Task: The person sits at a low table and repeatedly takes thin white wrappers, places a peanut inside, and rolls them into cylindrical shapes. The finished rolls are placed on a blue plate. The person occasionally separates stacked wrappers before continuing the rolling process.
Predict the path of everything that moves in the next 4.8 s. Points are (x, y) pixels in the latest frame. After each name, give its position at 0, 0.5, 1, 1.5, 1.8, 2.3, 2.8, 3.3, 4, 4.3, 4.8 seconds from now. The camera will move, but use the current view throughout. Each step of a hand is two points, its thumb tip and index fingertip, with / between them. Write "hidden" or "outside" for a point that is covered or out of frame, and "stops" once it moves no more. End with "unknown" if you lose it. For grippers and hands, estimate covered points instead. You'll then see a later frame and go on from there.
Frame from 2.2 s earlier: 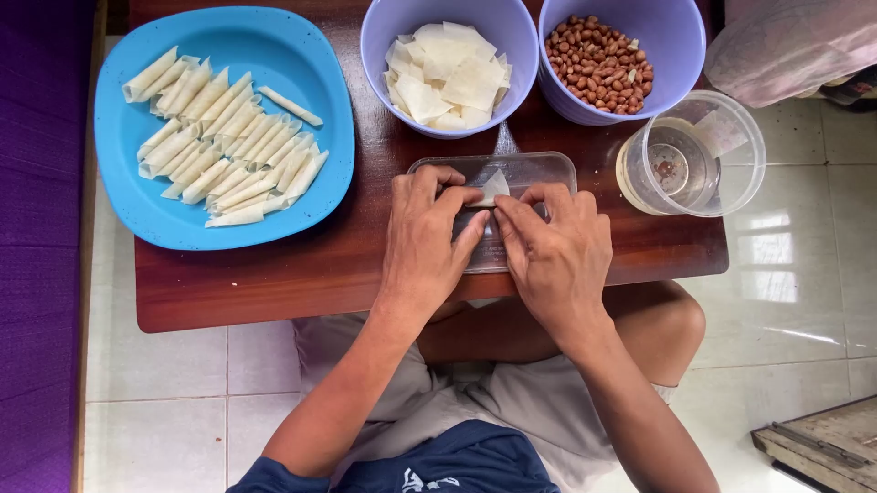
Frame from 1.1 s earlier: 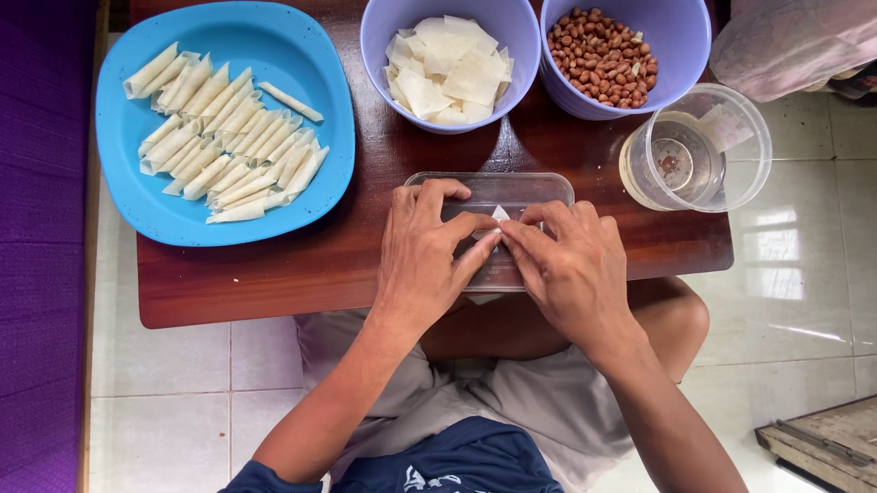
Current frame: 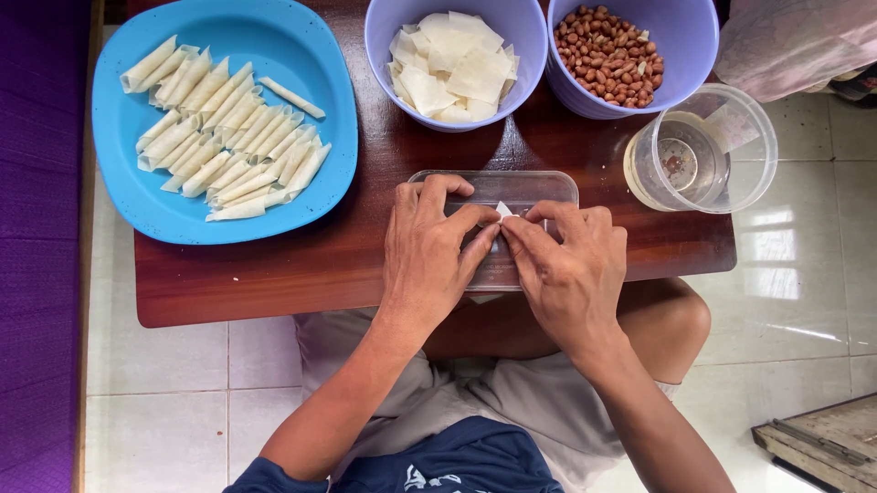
white wrapper roll: (502, 214) (489, 212) (504, 216) (484, 249) (486, 264) (475, 240) (529, 250) (521, 237) (348, 157) (275, 60) (275, 75)
left hand: (495, 227)/(490, 223) (491, 227)/(483, 192) (479, 223)/(477, 201) (491, 261)/(481, 241) (494, 276)/(495, 261) (496, 247)/(478, 244) (535, 261)/(535, 250) (518, 236)/(510, 199) (248, 149)/(264, 136) (213, 7)/outside (268, 35)/(274, 10)
right hand: (509, 227)/(508, 223) (510, 222)/(508, 205) (520, 218)/(503, 210) (497, 252)/(479, 274) (500, 264)/(496, 289) (500, 259)/(484, 240) (520, 261)/(509, 261) (518, 247)/(512, 238) (408, 179)/(399, 157) (312, 63)/(333, 66) (323, 63)/(330, 76)

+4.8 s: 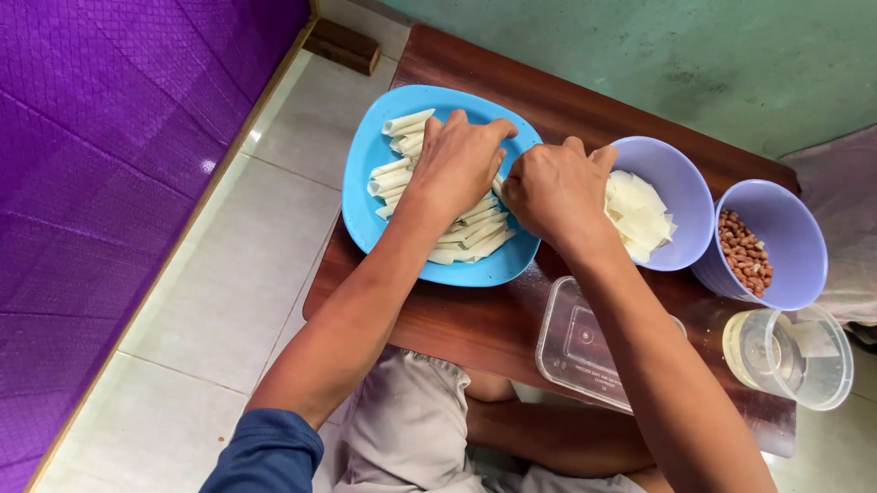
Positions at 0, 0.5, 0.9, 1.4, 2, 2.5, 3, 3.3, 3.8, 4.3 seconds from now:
thin white wrapper: hidden hidden hidden hidden (665, 211) (674, 206) (639, 190) (667, 202) (656, 188) (683, 192)
left hand: (498, 150)/(508, 135) (506, 149)/(511, 135) (584, 154)/(597, 133) (651, 143)/(659, 143) (642, 172)/(655, 162) (658, 203)/(657, 198) (640, 204)/(645, 192) (658, 192)/(663, 191) (668, 206)/(681, 162) (663, 190)/(692, 162)
right hand: (527, 184)/(522, 192) (544, 182)/(533, 190) (657, 217)/(654, 197) (621, 231)/(613, 208) (665, 207)/(663, 191) (670, 193)/(676, 196) (673, 226)/(685, 180) (679, 202)/(656, 196) (688, 193)/(667, 191) (679, 200)/(675, 195)

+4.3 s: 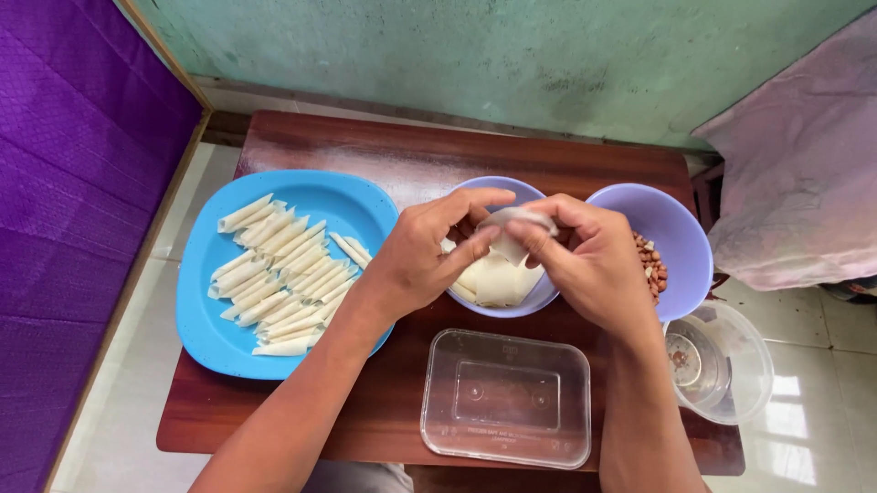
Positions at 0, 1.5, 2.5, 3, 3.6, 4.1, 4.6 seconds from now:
thin white wrapper: (515, 223) (487, 224) (491, 228) (494, 231) (487, 226) (509, 263) (525, 349)
left hand: (491, 228)/(509, 194) (481, 209)/(491, 211) (484, 207)/(492, 223) (486, 204)/(476, 246) (470, 203)/(472, 247) (433, 213)/(485, 237) (501, 393)/(520, 379)
right hand: (517, 231)/(515, 225) (499, 209)/(493, 221) (521, 203)/(508, 222) (503, 216)/(509, 235) (503, 216)/(488, 225) (536, 282)/(522, 293) (536, 408)/(554, 396)

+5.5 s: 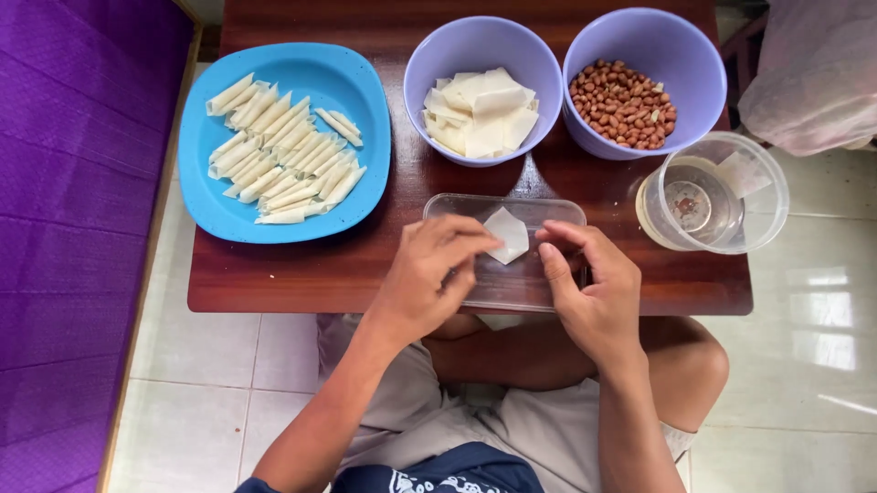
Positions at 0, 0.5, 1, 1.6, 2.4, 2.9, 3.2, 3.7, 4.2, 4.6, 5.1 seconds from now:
thin white wrapper: (506, 236) (500, 250) (499, 234) (499, 234) (499, 234) (499, 234) (504, 238) (515, 244) (520, 215) (550, 170) (550, 170)
left hand: (473, 261)/(500, 248) (480, 266)/(487, 251) (437, 303)/(494, 273) (423, 338)/(494, 306) (411, 314)/(468, 271) (463, 277)/(479, 252) (477, 247)/(493, 227) (512, 256)/(507, 264) (522, 245)/(508, 253) (589, 145)/(575, 153) (567, 109)/(573, 112)
right hand: (542, 244)/(541, 223) (556, 258)/(529, 272) (477, 286)/(477, 280) (447, 321)/(460, 303) (508, 309)/(504, 296) (533, 261)/(524, 248) (524, 252)/(530, 233) (539, 248)/(524, 250) (551, 223)/(532, 215) (654, 103)/(640, 94) (628, 115)/(619, 109)

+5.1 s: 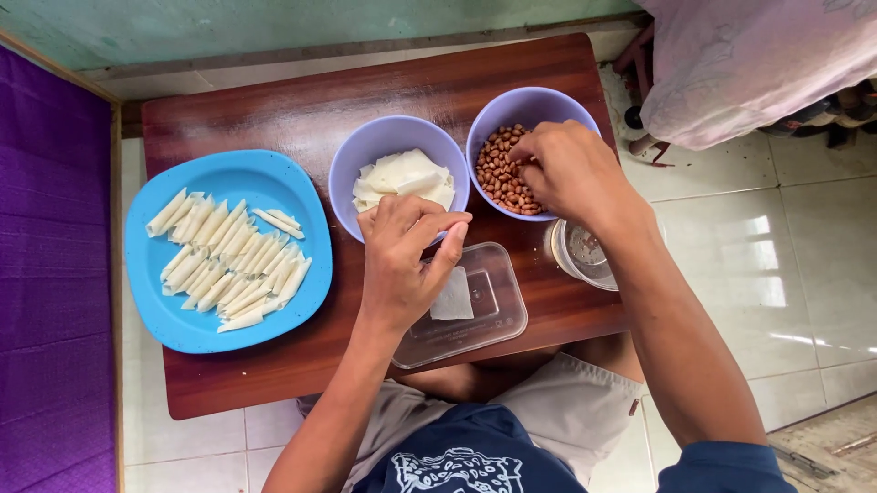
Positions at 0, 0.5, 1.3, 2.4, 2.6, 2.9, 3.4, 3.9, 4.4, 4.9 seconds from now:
left hand: (464, 223)/(470, 219) (462, 228)/(471, 222) (444, 329)/(442, 318) (446, 322)/(444, 320) (447, 323)/(445, 319) (446, 323)/(445, 318) (445, 323)/(441, 313) (445, 320)/(441, 311) (444, 318)/(443, 311) (445, 312)/(442, 311)
right hand: (532, 168)/(524, 161) (516, 164)/(514, 159) (463, 324)/(455, 318) (452, 330)/(449, 327) (456, 328)/(452, 322) (452, 322)/(452, 318) (450, 316)/(452, 315) stops

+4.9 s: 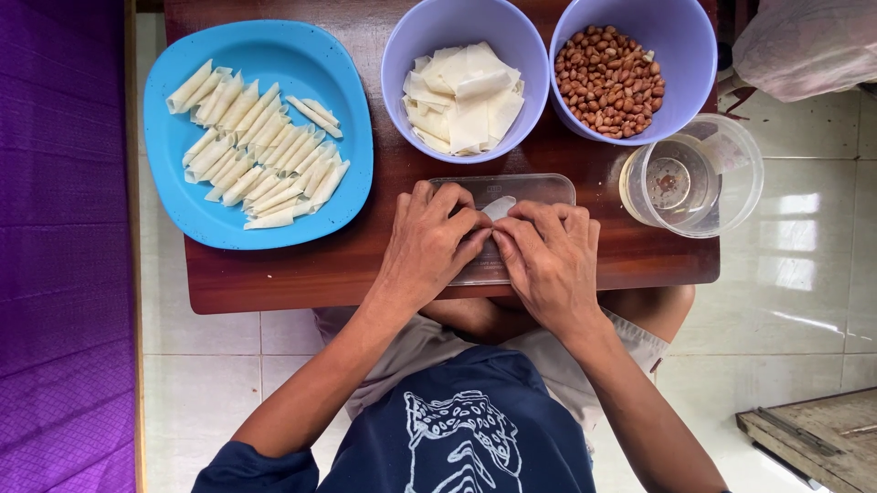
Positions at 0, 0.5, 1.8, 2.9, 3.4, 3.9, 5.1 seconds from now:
thin white wrapper: (499, 210) (502, 220) (513, 212) (514, 210) (513, 213) (497, 215) (521, 235)
left hand: (486, 229)/(483, 227) (491, 237)/(486, 233) (496, 228)/(493, 224) (501, 223)/(496, 217) (502, 225)/(497, 219) (487, 224)/(485, 216) (515, 259)/(516, 233)
right hand: (494, 229)/(499, 226) (503, 235)/(512, 238) (510, 229)/(511, 229) (513, 218)/(516, 215) (520, 217)/(518, 213) (513, 215)/(513, 214) (521, 245)/(504, 251)

